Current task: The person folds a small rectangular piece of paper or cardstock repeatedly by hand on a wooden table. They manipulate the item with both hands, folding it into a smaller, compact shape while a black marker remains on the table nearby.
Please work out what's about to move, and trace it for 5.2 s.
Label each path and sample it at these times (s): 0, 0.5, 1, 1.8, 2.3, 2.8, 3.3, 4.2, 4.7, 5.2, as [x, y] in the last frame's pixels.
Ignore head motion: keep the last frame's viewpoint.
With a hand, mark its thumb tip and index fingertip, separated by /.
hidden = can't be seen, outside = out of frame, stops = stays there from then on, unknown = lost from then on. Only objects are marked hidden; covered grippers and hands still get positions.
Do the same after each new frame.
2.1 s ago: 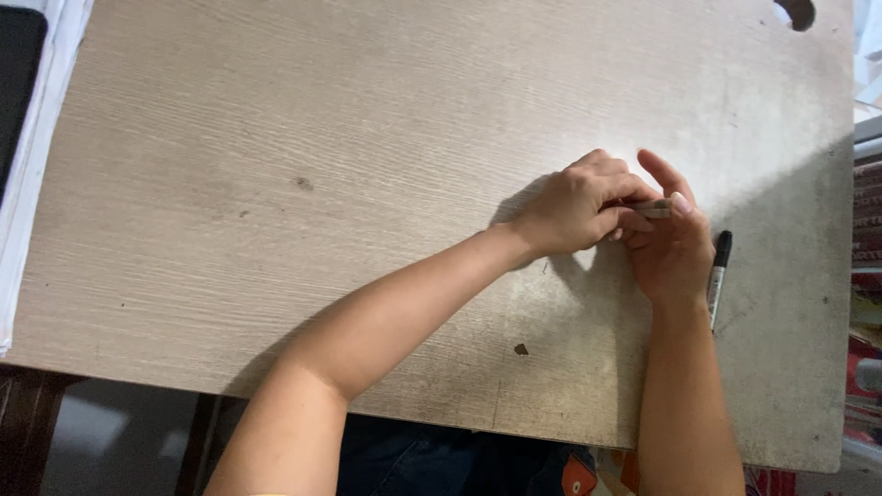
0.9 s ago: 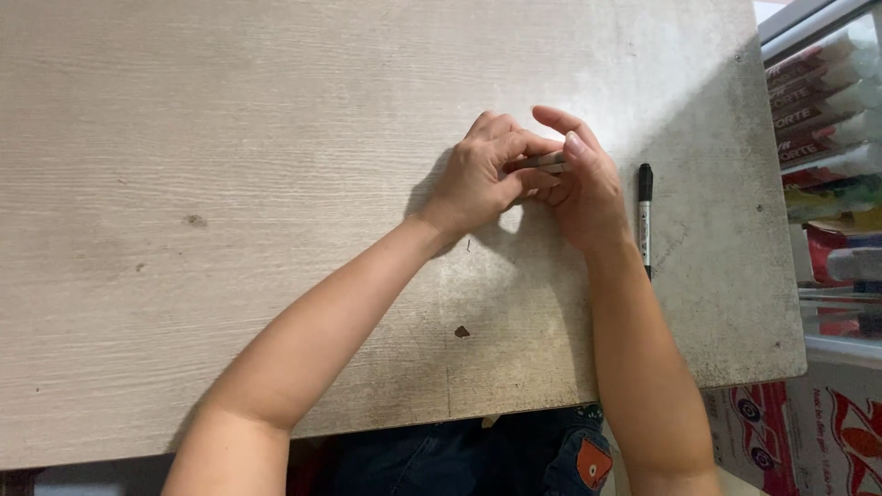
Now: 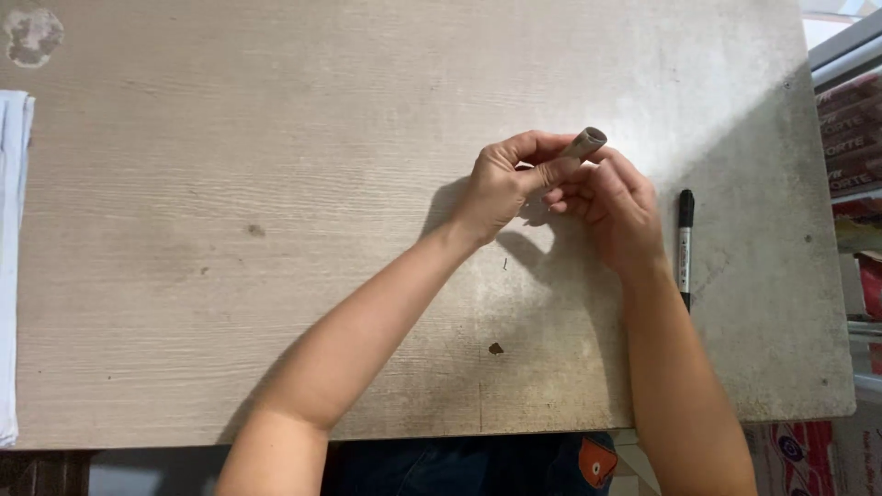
folded wad of banknotes: [577, 150] [576, 149] [586, 164] [593, 154] [595, 170] [604, 168] [597, 170] [599, 175] [598, 192] [600, 170]
left hand: [571, 163]/[582, 150] [576, 152]/[583, 140] [586, 167]/[591, 163] [576, 170]/[588, 156] [573, 171]/[586, 165] [584, 181]/[581, 167] [580, 185]/[579, 170] [573, 189]/[578, 174] [581, 212]/[582, 203] [576, 190]/[576, 177]
right hand: [605, 166]/[571, 152] [550, 198]/[604, 111] [544, 209]/[609, 119] [580, 187]/[603, 122] [583, 181]/[584, 149] [593, 177]/[597, 150] [585, 182]/[587, 151] [588, 183]/[591, 167] [597, 204]/[594, 189] [594, 180]/[588, 148]

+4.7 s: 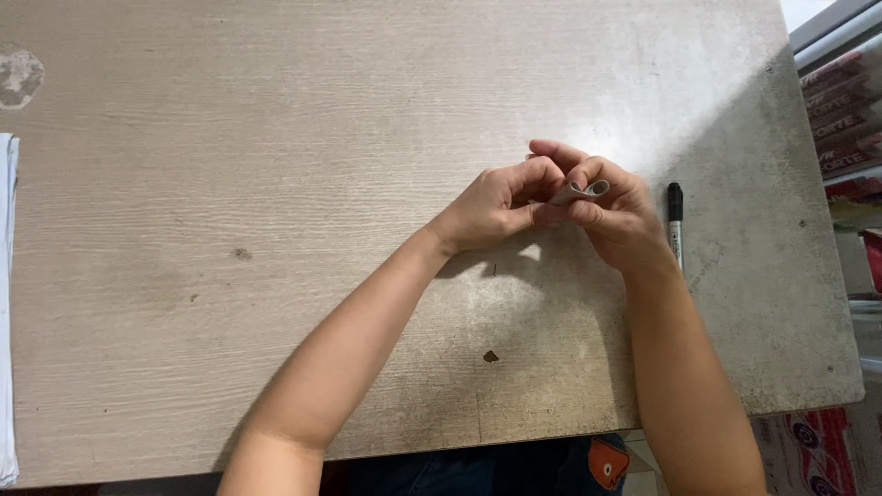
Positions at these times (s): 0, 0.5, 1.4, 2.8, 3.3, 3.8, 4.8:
folded wad of banknotes: [576, 193] [576, 171] [553, 182] [564, 156] [559, 156] [559, 153] [562, 160]
left hand: [562, 213]/[562, 204] [555, 193]/[553, 180] [555, 193]/[544, 166] [534, 149]/[534, 149] [535, 153]/[533, 134] [534, 157]/[535, 120] [531, 156]/[537, 123]
right hand: [575, 205]/[571, 191] [570, 182]/[562, 151] [581, 162]/[551, 147] [564, 164]/[574, 132] [562, 170]/[575, 129] [564, 171]/[579, 128] [558, 175]/[562, 143]

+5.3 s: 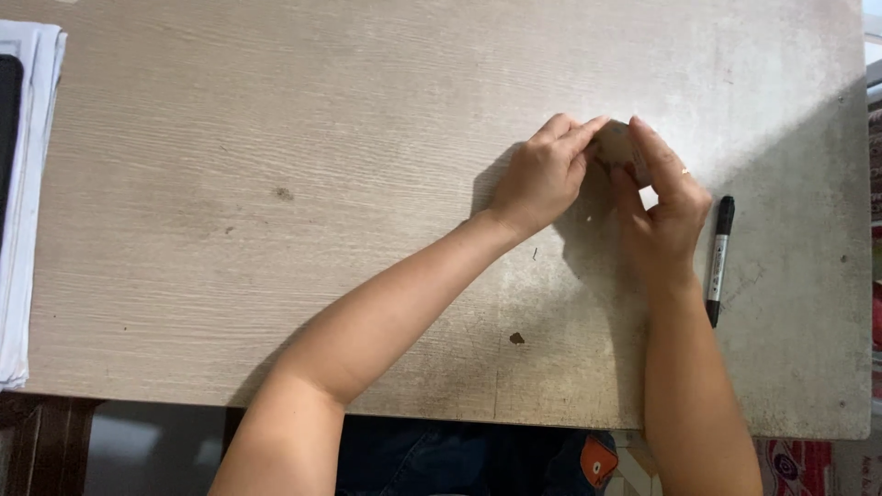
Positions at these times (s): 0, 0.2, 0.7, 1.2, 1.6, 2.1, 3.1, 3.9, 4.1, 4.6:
folded wad of banknotes: [619, 149] [625, 154] [634, 146] [635, 145] [631, 145] [629, 144] [610, 126] [610, 146] stops
left hand: [583, 148]/[604, 116] [586, 148]/[604, 119] [601, 142]/[608, 104] [598, 137]/[606, 117] [595, 138]/[605, 113] [589, 141]/[592, 104] [634, 171]/[603, 124] [603, 153]/[606, 124] [593, 151]/[609, 137] [579, 158]/[608, 133]
right hand: [621, 166]/[637, 123] [620, 170]/[666, 114] [642, 164]/[671, 112] [648, 157]/[648, 125] [646, 153]/[643, 131] [640, 153]/[640, 136] [622, 184]/[633, 121] [626, 174]/[649, 124] [614, 165]/[621, 136] [613, 159]/[620, 138]

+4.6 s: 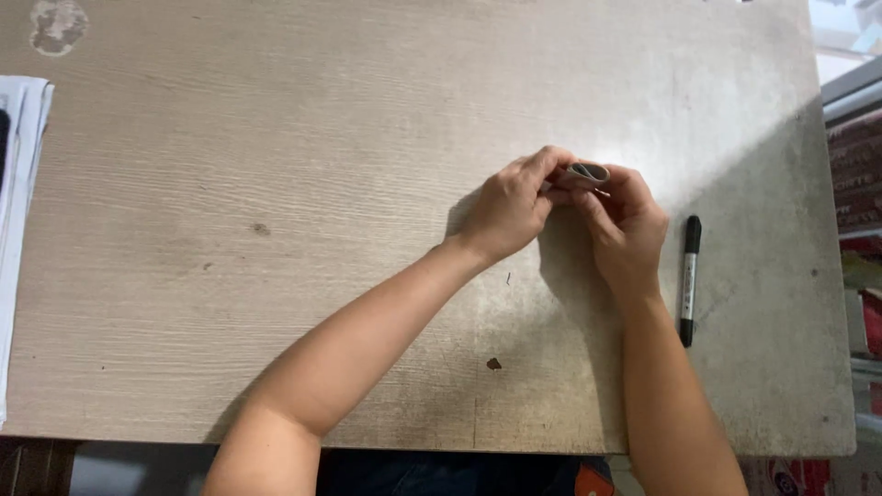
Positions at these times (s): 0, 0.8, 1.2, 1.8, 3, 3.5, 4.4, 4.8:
folded wad of banknotes: [582, 178] [586, 185] [588, 184] [605, 192] [564, 191] [566, 197] [563, 186] [568, 186]
left hand: [549, 188]/[573, 165] [567, 206]/[581, 149] [571, 211]/[588, 152] [583, 217]/[603, 162] [566, 214]/[590, 171] [562, 215]/[590, 169] [543, 209]/[564, 152] [545, 208]/[565, 152]
right hand: [580, 189]/[585, 169] [572, 194]/[590, 201] [570, 196]/[586, 202] [593, 200]/[600, 206] [607, 176]/[566, 166] [597, 176]/[563, 159] [551, 196]/[555, 174] [556, 197]/[557, 180]

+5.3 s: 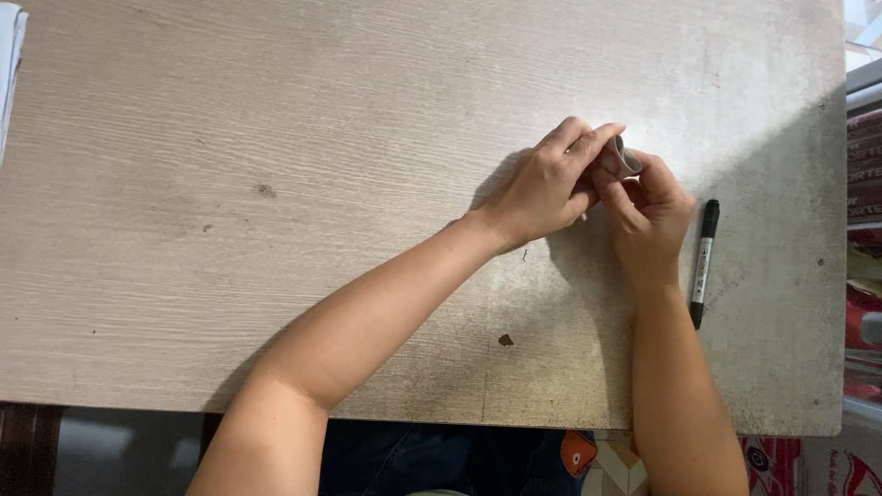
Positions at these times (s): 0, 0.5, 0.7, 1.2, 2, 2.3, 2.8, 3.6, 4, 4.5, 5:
folded wad of banknotes: [616, 161] [618, 161] [618, 162] [618, 167] [615, 166] [615, 165] [617, 173] [609, 157] [601, 170] [599, 171] [608, 170]
left hand: [589, 186]/[621, 122] [582, 185]/[624, 117] [582, 185]/[625, 116] [583, 188]/[627, 114] [596, 196]/[632, 112] [589, 195]/[629, 111] [586, 191]/[634, 117] [591, 185]/[636, 144] [597, 183]/[631, 132] [602, 192]/[642, 133] [596, 182]/[649, 116]
right hand: [605, 172]/[609, 152] [600, 179]/[607, 151] [598, 178]/[607, 153] [600, 179]/[612, 160] [598, 182]/[619, 166] [599, 181]/[614, 172] [597, 185]/[610, 175] [604, 177]/[634, 139] [606, 183]/[623, 145] [613, 180]/[613, 166] [596, 184]/[609, 161]

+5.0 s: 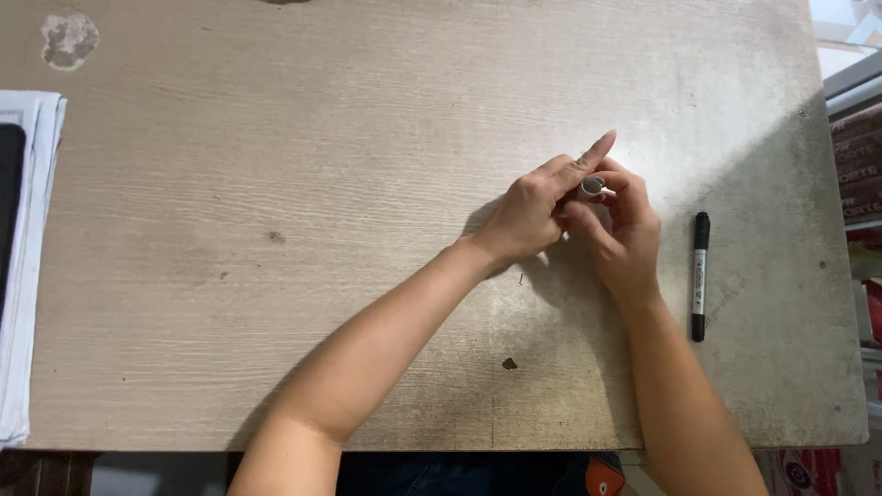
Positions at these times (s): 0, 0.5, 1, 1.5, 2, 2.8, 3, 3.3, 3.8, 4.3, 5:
folded wad of banknotes: [587, 189] [592, 194] [586, 191] [588, 209] [573, 169] [579, 199] [583, 202] [586, 199] [588, 189] [590, 171] [581, 154]
left hand: [580, 201]/[615, 138] [572, 212]/[618, 138] [593, 204]/[608, 135] [586, 203]/[609, 184] [591, 187]/[589, 173] [580, 196]/[595, 138] [580, 199]/[606, 143] [595, 189]/[602, 160] [598, 187]/[603, 186] [586, 184]/[601, 167] [578, 167]/[592, 150]
right hand: [577, 202]/[587, 181] [580, 204]/[587, 189] [631, 185]/[616, 158] [604, 192]/[605, 156] [643, 182]/[602, 150] [553, 249]/[589, 146] [550, 246]/[583, 158] [548, 226]/[593, 154] [547, 220]/[595, 152] [585, 210]/[607, 146] [594, 204]/[638, 141]

